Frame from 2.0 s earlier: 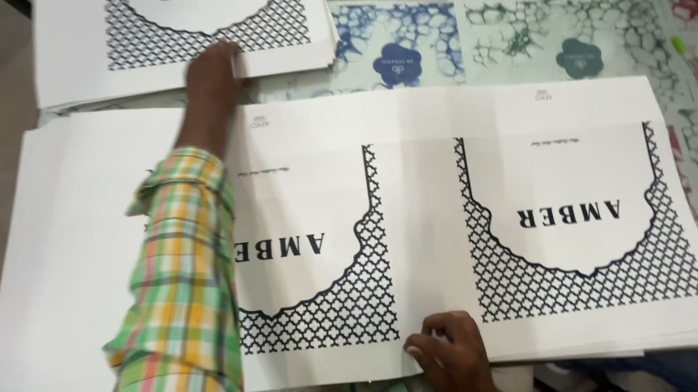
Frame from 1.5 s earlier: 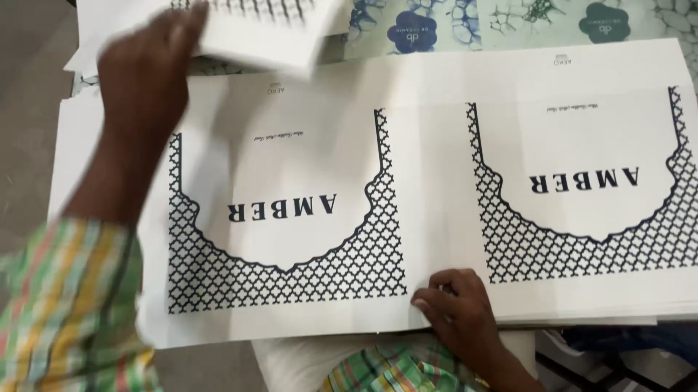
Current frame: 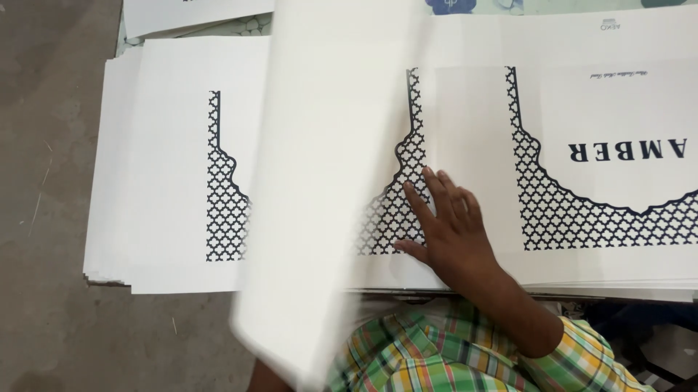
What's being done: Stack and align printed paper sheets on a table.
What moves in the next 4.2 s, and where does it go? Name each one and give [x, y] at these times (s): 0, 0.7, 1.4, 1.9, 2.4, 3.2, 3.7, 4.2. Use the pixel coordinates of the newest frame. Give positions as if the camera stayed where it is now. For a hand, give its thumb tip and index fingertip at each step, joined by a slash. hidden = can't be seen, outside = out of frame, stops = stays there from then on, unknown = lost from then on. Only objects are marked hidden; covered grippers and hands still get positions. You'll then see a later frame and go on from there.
white AMBER printed sheet: [327, 180] [291, 163] [296, 162] [294, 157] [292, 162] stops
left hand: [326, 240]/[312, 219] [212, 202]/[178, 193] [428, 142]/[430, 106] [431, 144]/[431, 110] [406, 119]/[407, 118] [413, 128]/[413, 123] [411, 129]/[412, 126] [396, 116]/[397, 105]

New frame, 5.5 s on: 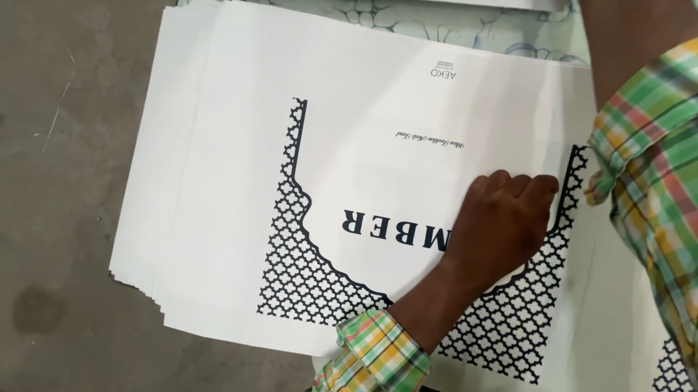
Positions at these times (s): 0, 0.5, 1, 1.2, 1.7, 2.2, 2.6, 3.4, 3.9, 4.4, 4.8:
left hand: [542, 198]/[547, 191] [554, 190]/[557, 175] [548, 199]/[586, 171] [553, 188]/[575, 174] [601, 204]/[597, 141] [585, 208]/[597, 159] [573, 206]/[588, 161] [570, 201]/[595, 159] [574, 203]/[596, 160] [571, 206]/[591, 163] [573, 211]/[590, 165]

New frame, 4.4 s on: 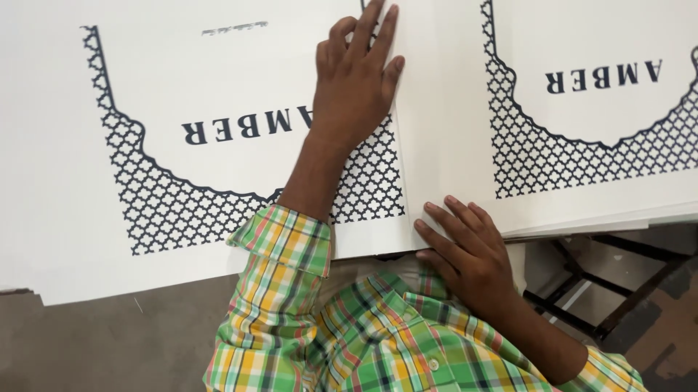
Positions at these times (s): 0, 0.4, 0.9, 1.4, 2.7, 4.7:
white AMBER printed sheet: [589, 76] [588, 78] [593, 78] [598, 75] [590, 79] [613, 50]
left hand: [399, 63]/[391, 11] [403, 66]/[391, 13] [401, 66]/[388, 12] [400, 17]/outside outside [428, 258]/[383, 170]
right hand: [422, 251]/[419, 225] [422, 249]/[422, 226] [420, 252]/[415, 219] [420, 254]/[416, 217] [421, 255]/[415, 219] [380, 55]/outside

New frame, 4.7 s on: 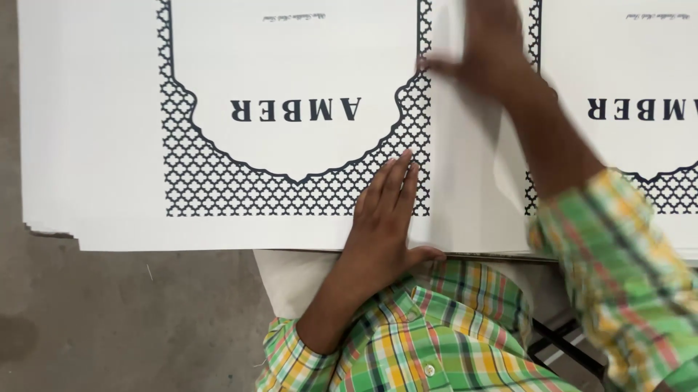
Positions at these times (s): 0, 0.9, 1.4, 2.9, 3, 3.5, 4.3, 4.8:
white AMBER printed sheet: hidden outside hidden [273, 86] [264, 111] [278, 79] [265, 79] [276, 84]
left hand: [442, 259]/[413, 167] outside unknown
right hand: [422, 62]/outside [416, 263]/[435, 173] [416, 257]/[436, 167] [386, 170]/[407, 106] [384, 172]/[404, 109] [386, 171]/[402, 111] [389, 13]/outside [382, 39]/outside

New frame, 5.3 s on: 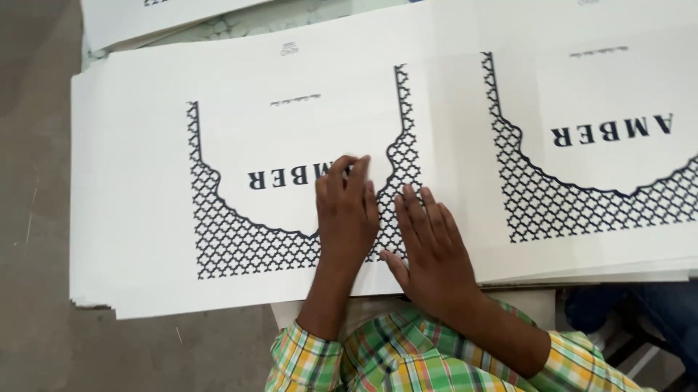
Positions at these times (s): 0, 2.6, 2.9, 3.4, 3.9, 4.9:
white AMBER printed sheet: hidden [621, 114] [628, 128] [614, 147] [610, 147] [602, 144]
left hand: [371, 186]/[368, 160] [393, 97]/[400, 79] [385, 103]/[392, 74] [412, 102]/[398, 61] [410, 108]/[406, 69] [404, 113]/[404, 72]
right hand: [384, 253]/[401, 199] [666, 202]/[672, 192] [558, 255]/[573, 237] [514, 273]/[512, 257] [510, 274]/[512, 253] [509, 272]/[510, 250]

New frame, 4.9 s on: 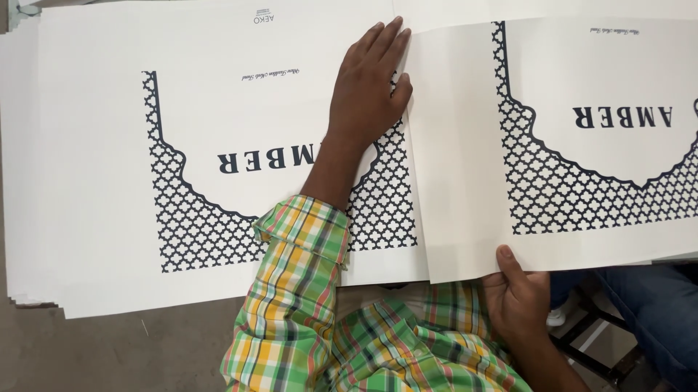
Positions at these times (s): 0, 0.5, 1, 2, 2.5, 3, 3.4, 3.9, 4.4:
left hand: [403, 76]/[406, 29] [405, 77]/[406, 32] [408, 76]/[406, 34] [412, 75]/[404, 56] [415, 73]/[407, 42] [416, 77]/[401, 36] [419, 82]/[399, 31] [415, 92]/[380, 43] [434, 242]/[376, 173]
right hand: [506, 249]/[506, 227] [523, 260]/[509, 256] [514, 262]/[504, 276] [436, 285]/[432, 259] [434, 289]/[430, 261] [446, 232]/[433, 203] [437, 84]/[419, 43] [401, 65]/[396, 21] [395, 79]/[407, 24]

